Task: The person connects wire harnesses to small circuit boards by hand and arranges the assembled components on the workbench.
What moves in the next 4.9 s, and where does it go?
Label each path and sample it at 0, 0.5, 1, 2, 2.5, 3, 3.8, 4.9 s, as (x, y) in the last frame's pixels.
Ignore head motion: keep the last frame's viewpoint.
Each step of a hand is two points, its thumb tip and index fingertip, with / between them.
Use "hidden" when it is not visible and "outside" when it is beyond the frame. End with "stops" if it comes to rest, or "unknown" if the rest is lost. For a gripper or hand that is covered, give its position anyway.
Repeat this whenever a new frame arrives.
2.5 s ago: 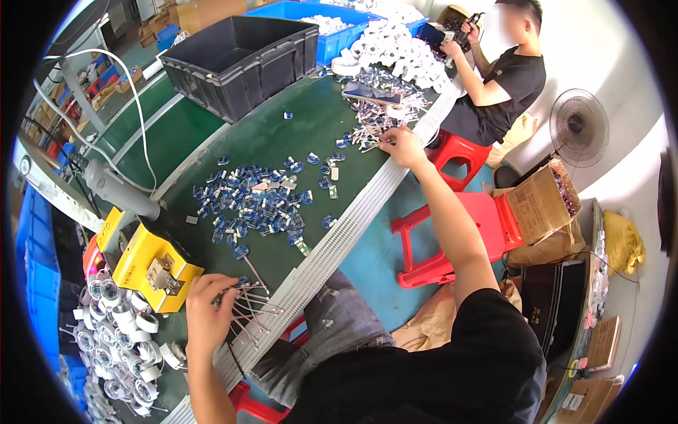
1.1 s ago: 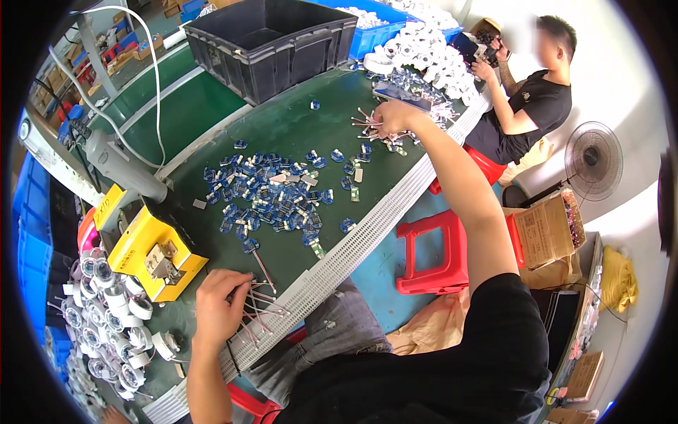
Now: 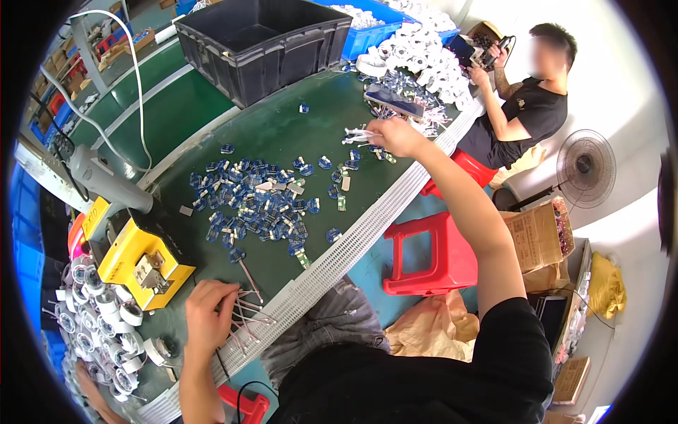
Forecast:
bundle of pink and white wire harnesses: (360, 136) (360, 123) (369, 116) (194, 220) (207, 240) stops
handful of small circuit board pieces: hidden hidden hidden hidden hidden (289, 279) hidden (236, 257)
left hand: (234, 294)/(234, 288) (236, 292)/(238, 287) (237, 287)/(239, 280) (226, 290)/(223, 281) (251, 291)/(250, 284) (286, 284)/(286, 277) (340, 232)/(335, 227) (230, 235)/(235, 232)
right hand: (373, 141)/(371, 133) (368, 132)/(369, 125) (367, 121)/(368, 133) (212, 223)/(219, 222) (244, 218)/(244, 194) (349, 202)/(354, 181) (366, 199)/(366, 189) (343, 163)/(345, 162)

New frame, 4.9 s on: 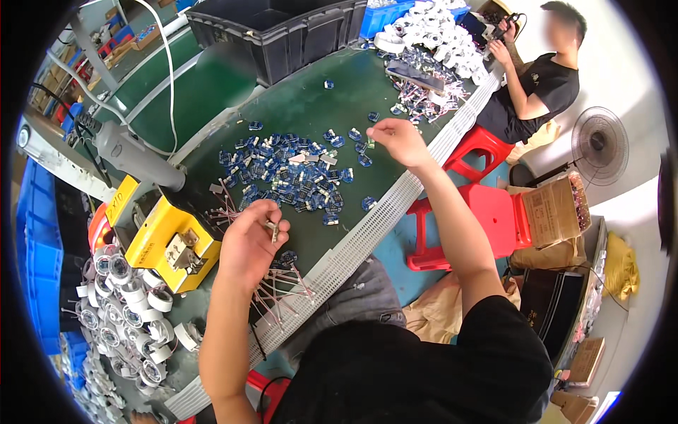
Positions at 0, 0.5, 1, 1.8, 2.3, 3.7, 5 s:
handful of small circuit board pieces: (272, 228) hidden hidden (299, 145) hidden (244, 174) (243, 273)
handful of small circuit board pieces: (372, 139) hidden hidden hidden (429, 139) (353, 145) hidden
left hand: (266, 206)/(271, 203) (281, 154)/(273, 143) (291, 150)/(287, 145) (288, 148)/(285, 145) (319, 157)/(314, 155) (241, 159)/(254, 145) (242, 244)/(255, 251)
right hand: (371, 134)/(372, 134) (339, 142)/(349, 133) (340, 137)/(345, 127) (349, 133)/(353, 127) (435, 112)/(429, 123) (349, 123)/(343, 126) (219, 181)/(221, 172)

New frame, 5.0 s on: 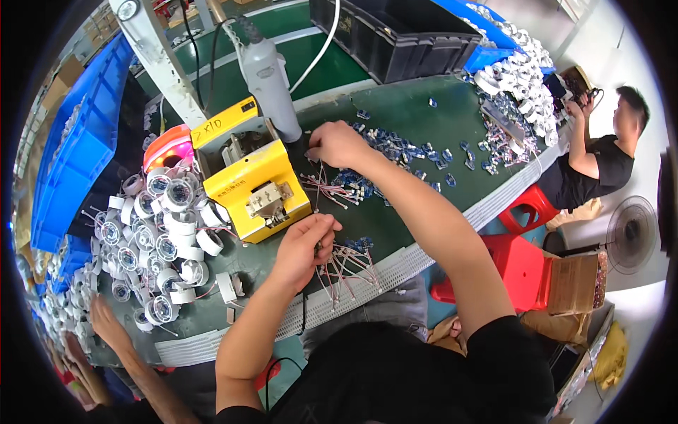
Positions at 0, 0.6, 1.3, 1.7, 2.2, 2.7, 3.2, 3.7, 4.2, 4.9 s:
handful of small circuit board pieces: hidden (391, 133) (384, 166) (428, 215) (475, 274) (503, 341) outside hidden (546, 368) (473, 179)
left hand: (328, 216)/(338, 227) (333, 217)/(340, 229) (346, 232)/(349, 238) (316, 213)/(313, 227) outside/(545, 420) (524, 393)/(519, 391) unknown
right hand: (311, 152)/(314, 145) (385, 111)/(377, 112) (385, 175)/(387, 163) (365, 159)/(368, 152) (491, 257)/(484, 264) (472, 290)/(465, 291) (483, 303)/(476, 306) unknown

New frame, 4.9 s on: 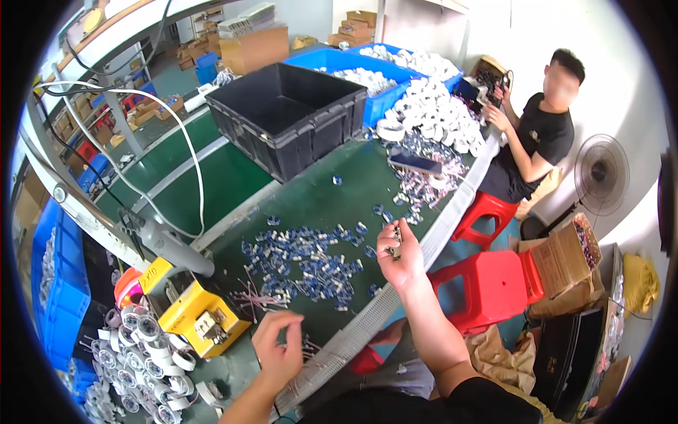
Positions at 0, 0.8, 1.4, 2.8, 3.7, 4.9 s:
handful of small circuit board pieces: (394, 242) (416, 206) hidden hidden (350, 231) (436, 305)
left hand: (299, 324)/(301, 320) (304, 310)/(286, 278) (336, 285)/(326, 266) (337, 289)/(332, 285) (315, 267)/(309, 263) (330, 277)/(323, 267)
right hand: (403, 220)/(397, 224) (415, 180)/(411, 182) (361, 248)/(358, 249) (340, 253)/(340, 250) (340, 241)/(332, 237) (448, 283)/(443, 284)

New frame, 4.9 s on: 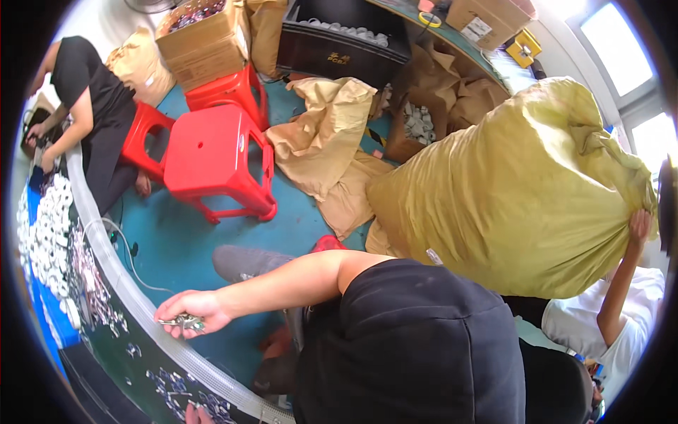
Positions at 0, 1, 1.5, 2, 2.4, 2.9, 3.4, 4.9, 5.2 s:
handful of small circuit board pieces: (185, 321) (233, 356) (143, 406) hidden hidden hidden hidden hidden hidden
left hand: (198, 407)/(194, 406) (224, 363)/(212, 359) outside outside outside (524, 339)/(528, 332) (552, 288)/(548, 288) (403, 408)/(394, 416) outside
right hand: (159, 314)/(161, 319) (203, 337)/(212, 351) (115, 403)/(123, 411) unknown

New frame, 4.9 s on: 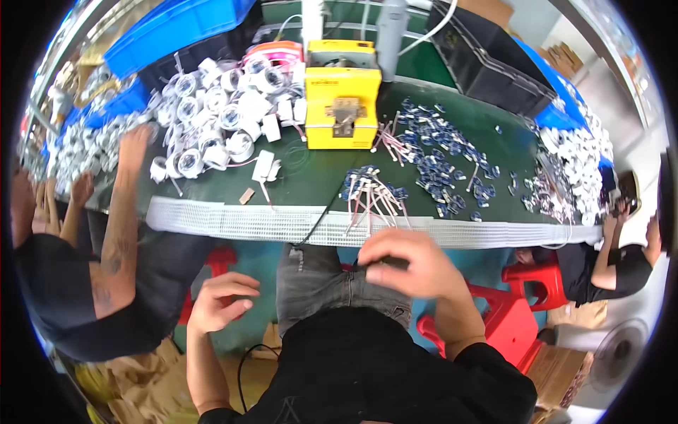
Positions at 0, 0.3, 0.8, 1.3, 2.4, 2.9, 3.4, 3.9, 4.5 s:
small blue circuit board: hidden hidden hidden hidden hidden (421, 154) (367, 155) (370, 160) (381, 177)
wire harness with white connectors: hidden hidden hidden hidden hidden (443, 120) (387, 157) (388, 162) (387, 179)
left hand: (255, 301)/(259, 288) (334, 227)/(340, 215) (373, 169)/(375, 162) (374, 177)/(374, 173) (439, 173)/(438, 170) (417, 159)/(418, 151) (367, 158)/(372, 149) (369, 164)/(370, 156) (376, 183)/(375, 174)
right hand: (370, 274)/(368, 258) (436, 181)/(439, 176) (401, 146)/(404, 140) (389, 158)/(386, 152) (474, 119)/(466, 107) (443, 124)/(441, 113) (388, 160)/(385, 155) (386, 165)/(387, 160) (388, 182)/(391, 175)

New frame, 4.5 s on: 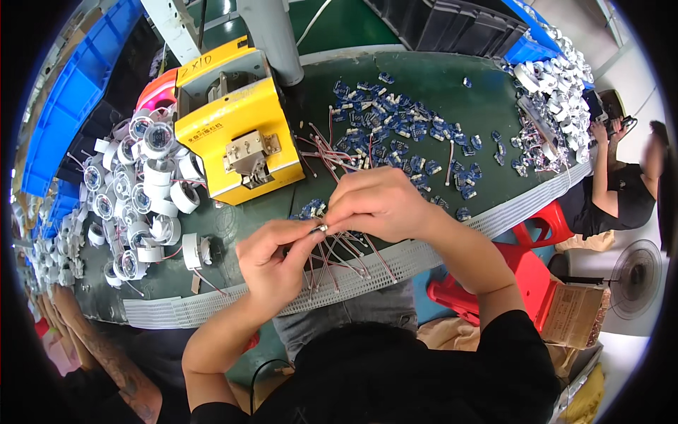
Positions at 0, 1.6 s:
left hand: (317, 232)/(310, 225) (285, 202)/(290, 187)
right hand: (332, 230)/(332, 220) (361, 140)/(362, 131)

